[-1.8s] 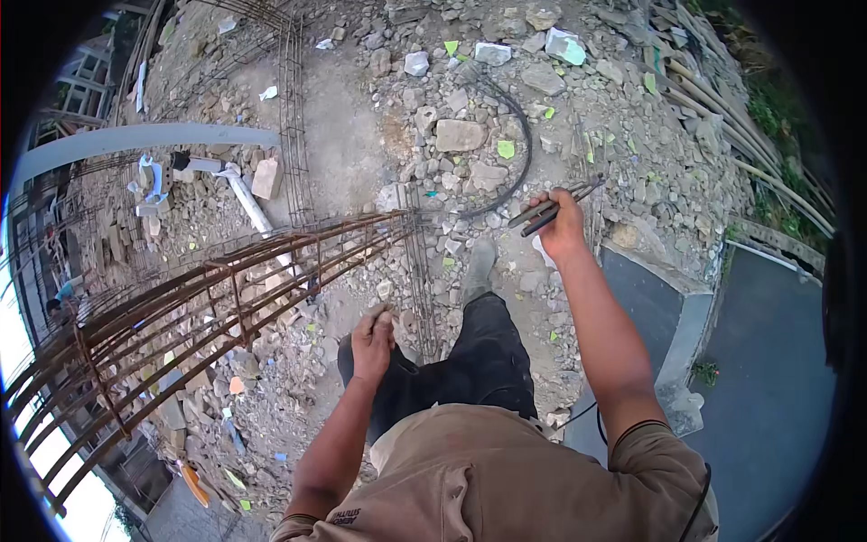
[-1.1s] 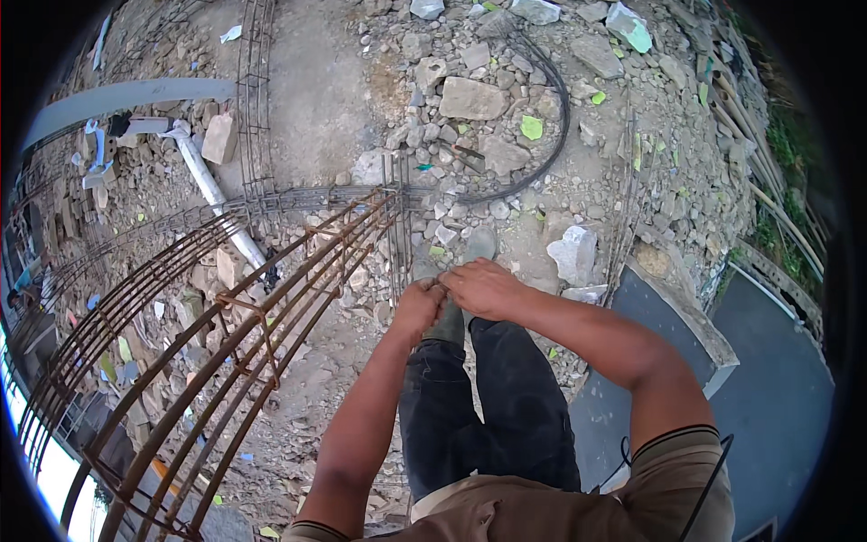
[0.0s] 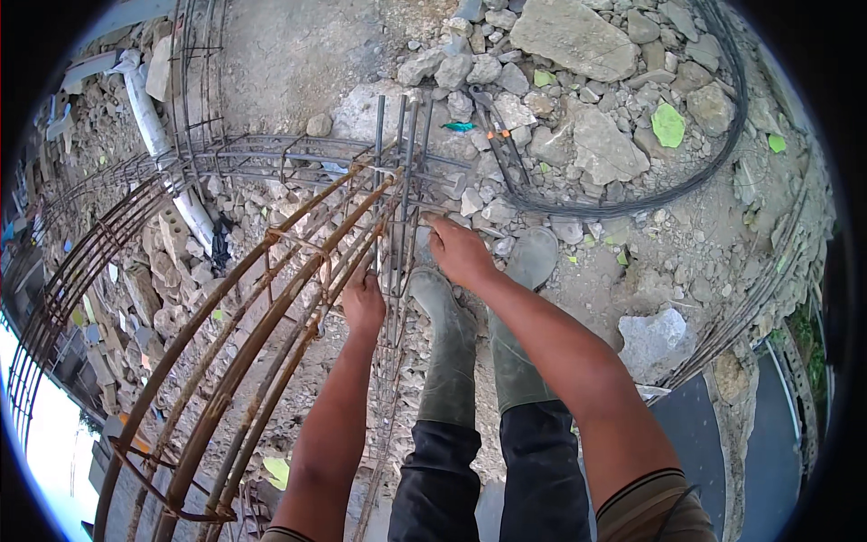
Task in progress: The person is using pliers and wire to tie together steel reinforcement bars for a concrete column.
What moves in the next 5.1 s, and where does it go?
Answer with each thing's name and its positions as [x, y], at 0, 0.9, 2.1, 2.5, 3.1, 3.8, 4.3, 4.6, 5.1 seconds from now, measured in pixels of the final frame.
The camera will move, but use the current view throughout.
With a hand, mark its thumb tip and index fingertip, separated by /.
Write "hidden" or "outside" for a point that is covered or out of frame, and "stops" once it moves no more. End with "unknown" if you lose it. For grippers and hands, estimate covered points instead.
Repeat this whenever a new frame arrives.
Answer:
steel pliers with dark, orange-banded handles: [499, 138] [499, 138] [510, 228] [461, 248] [473, 251] [424, 291] [462, 271] [463, 276] [451, 297]
short length of thin tie wire: [386, 251] [408, 241] [424, 247] [425, 254] [460, 240] [413, 253] [442, 245] [452, 246] [468, 247]
left hand: [365, 273]/[367, 254] [406, 236]/[409, 236] [414, 233]/[425, 233] [415, 242]/[420, 244] [443, 221]/[452, 228] [413, 233]/[414, 250] [441, 227]/[447, 240] [435, 226]/[443, 235] [440, 232]/[443, 254]
right hand: [434, 238]/[431, 221] [413, 250]/[403, 234] [520, 252]/[527, 219] [480, 281]/[468, 240] [490, 276]/[488, 238] [590, 230]/[598, 202] [464, 311]/[480, 292] [463, 310]/[473, 308] [439, 310]/[440, 322]

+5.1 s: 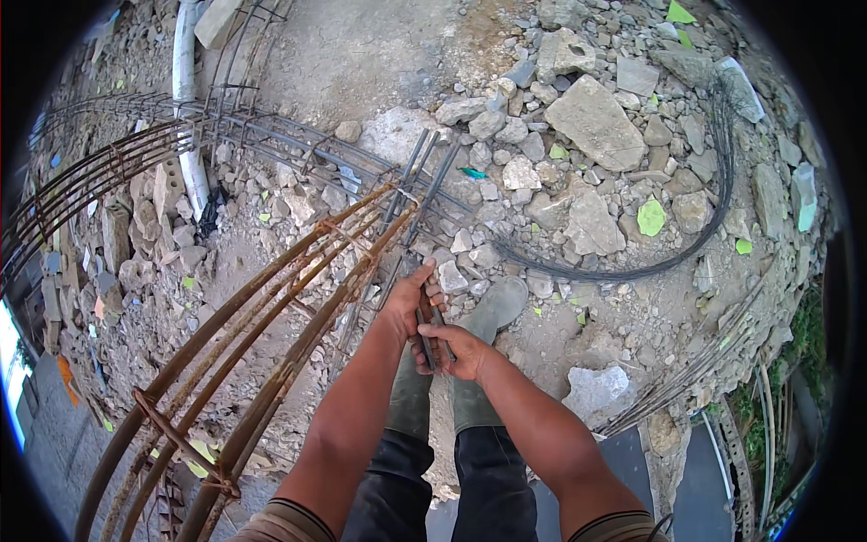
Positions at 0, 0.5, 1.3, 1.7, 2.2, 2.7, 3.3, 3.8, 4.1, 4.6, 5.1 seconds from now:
steel pliers with dark, orange-banded handles: [429, 318] [472, 311] [462, 368] [543, 316] [591, 277] stops
short length of thin tie wire: [456, 278] [472, 283] [463, 354] [356, 299] [368, 233] [372, 229] [370, 223] [372, 220] [366, 236] stops
left hand: [434, 259]/[431, 278] [481, 267]/[482, 272] [457, 356]/[460, 348] [356, 305]/[360, 295] [336, 224]/[344, 216] [367, 213]/[368, 218] [352, 202]/[353, 194] [353, 207]/[358, 198] [366, 229]/[368, 220] [378, 236]/[378, 233] [372, 238]/[373, 238]
right hand: [420, 327]/[417, 338] [473, 343]/[492, 322] [486, 413]/[470, 376] [531, 373]/[531, 349] [385, 264]/[388, 251] [377, 254]/[387, 233] [387, 253]/[394, 239] [372, 252]/[394, 236] [366, 252]/[380, 238] [370, 251]/[385, 237] [376, 249]/[377, 244]

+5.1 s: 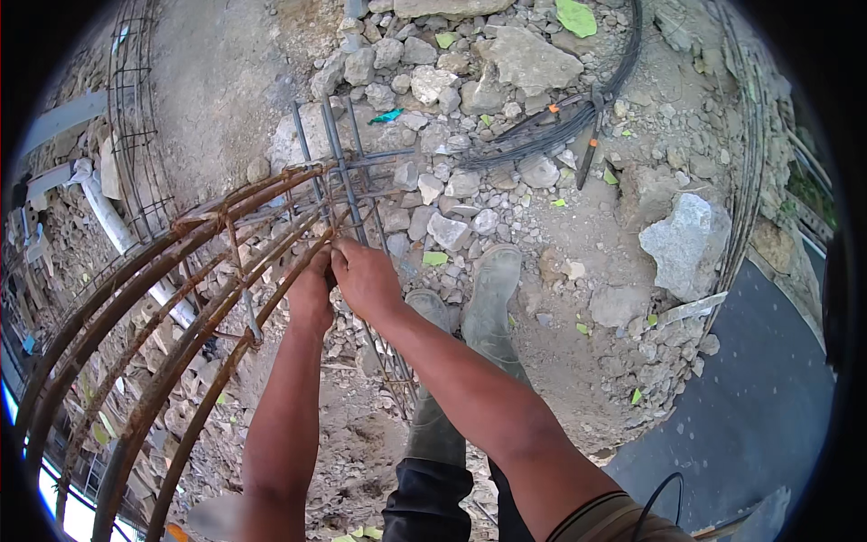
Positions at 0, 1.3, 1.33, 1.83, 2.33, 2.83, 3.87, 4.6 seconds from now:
steel pliers with dark, orange-banded handles: [581, 119] [581, 119] [581, 119] [567, 152] [419, 252] [363, 303] [341, 299] [336, 309]
short length of thin tie wire: [329, 249] hidden hidden [338, 261] [339, 264] [335, 274] hidden hidden
left hand: [326, 247]/[330, 248] [327, 250]/[330, 244] [329, 250]/[332, 246] [332, 257]/[332, 258] [326, 259]/[331, 253] [328, 282]/[331, 263] [367, 427]/[376, 417] [356, 276]/[351, 291]
right hand: [337, 255]/[339, 251] [580, 122]/[596, 86] [577, 120]/[591, 87] [568, 167]/[581, 143] [387, 220]/[391, 199] [357, 317]/[356, 299] [319, 317]/[331, 330] [318, 342]/[343, 339]

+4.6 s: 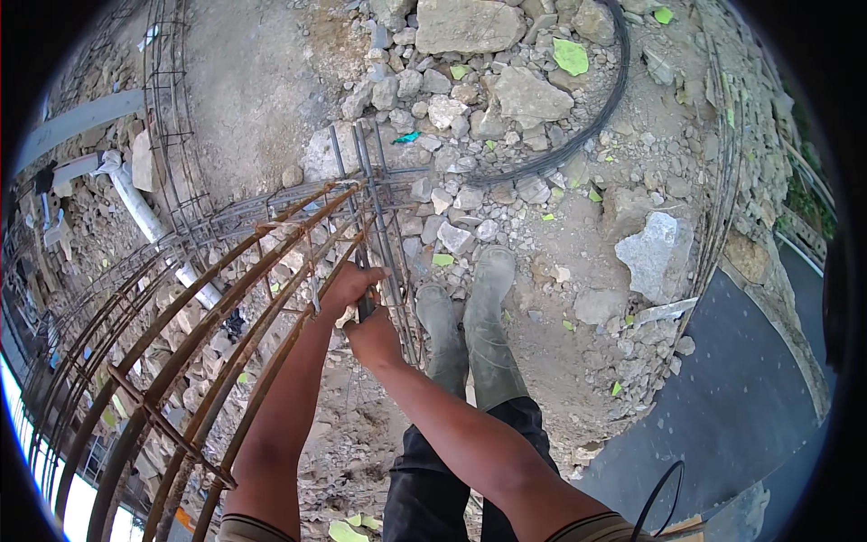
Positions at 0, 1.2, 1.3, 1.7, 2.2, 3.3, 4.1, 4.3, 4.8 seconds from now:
steel pliers with dark, orange-banded handles: [364, 295] [360, 301] [346, 300] [468, 380] outside hidden hidden hidden outside
short length of thin tie wire: hidden hidden hidden [499, 480] outside hidden hidden hidden outside
left hand: [384, 269]/[378, 281] [376, 270]/[372, 290] [366, 273]/[366, 289] [438, 355]/[457, 349] outside unknown
right hand: [348, 322]/[369, 322] [342, 295]/[348, 311] [323, 301]/[328, 311] [463, 415]/[456, 403] outside unknown

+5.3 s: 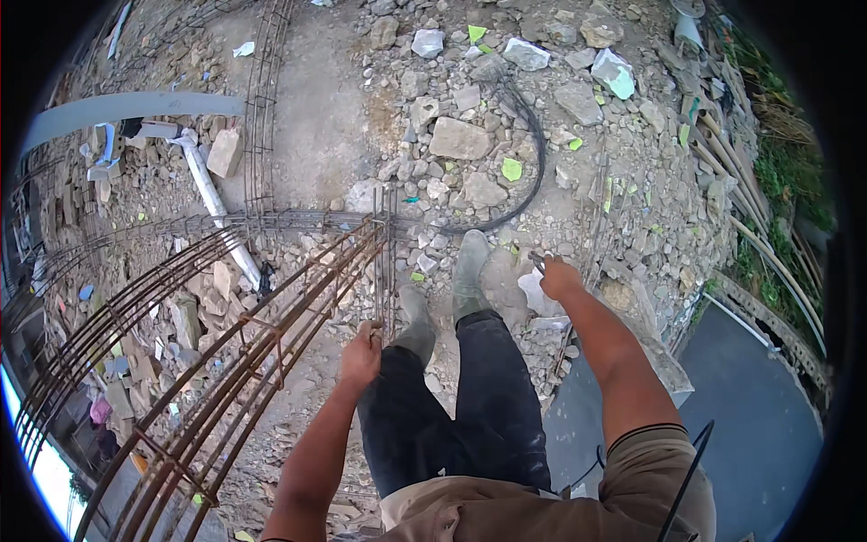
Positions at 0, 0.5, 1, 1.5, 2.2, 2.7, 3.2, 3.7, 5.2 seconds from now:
steel pliers with dark, orange-banded handles: [539, 263] [563, 218] stops
short length of thin tie wire: [373, 329] [415, 294] [405, 291] [403, 233] [398, 220] [422, 252] [409, 227] [424, 228] [413, 222]
left hand: [380, 329]/[380, 323] [415, 295]/[421, 295] [405, 293]/[410, 290] [406, 242]/[406, 239] [404, 232]/[399, 227] [415, 250]/[421, 254] [406, 239]/[408, 235] [406, 236]/[408, 232] [408, 220]/[406, 225]
right hand: [548, 278]/[551, 263] [411, 244]/[406, 234] [438, 293]/[433, 289] [403, 217]/[402, 213] [396, 213]/[396, 212] [440, 243]/[440, 243] [407, 214]/[407, 211] [432, 224]/[433, 225] [419, 217]/[422, 214]

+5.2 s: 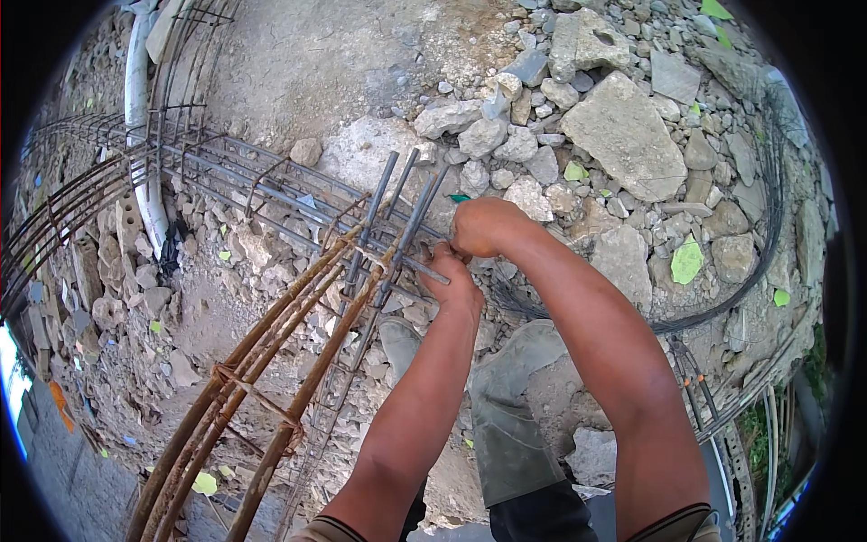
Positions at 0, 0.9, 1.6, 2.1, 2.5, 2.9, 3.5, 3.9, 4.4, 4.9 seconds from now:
steel pliers with dark, orange-banded handles: [692, 381] [692, 381] [692, 381] [692, 381] [692, 381] [692, 381] [692, 381] [656, 406] [474, 256] [471, 254]
short length of thin tie wire: [448, 247] [414, 231] [423, 240] [426, 243] [428, 238] [430, 246] [420, 242] [435, 252] stops
left hand: [441, 239]/[431, 238] [419, 253]/[417, 235] [434, 248]/[433, 238] [423, 240]/[428, 227] [421, 236]/[422, 229] [421, 242]/[426, 229] [408, 235]/[416, 234] [414, 241]/[425, 236] [422, 250]/[431, 247] [428, 251]/[436, 248]
right hand: [468, 250]/[474, 240] [416, 211]/[416, 209] [416, 216]/[415, 213] [431, 231]/[432, 223] [442, 241]/[429, 231] [434, 243]/[435, 241] [666, 411]/[681, 378] [648, 439]/[666, 400] [496, 280]/[475, 238] [495, 277]/[470, 240]

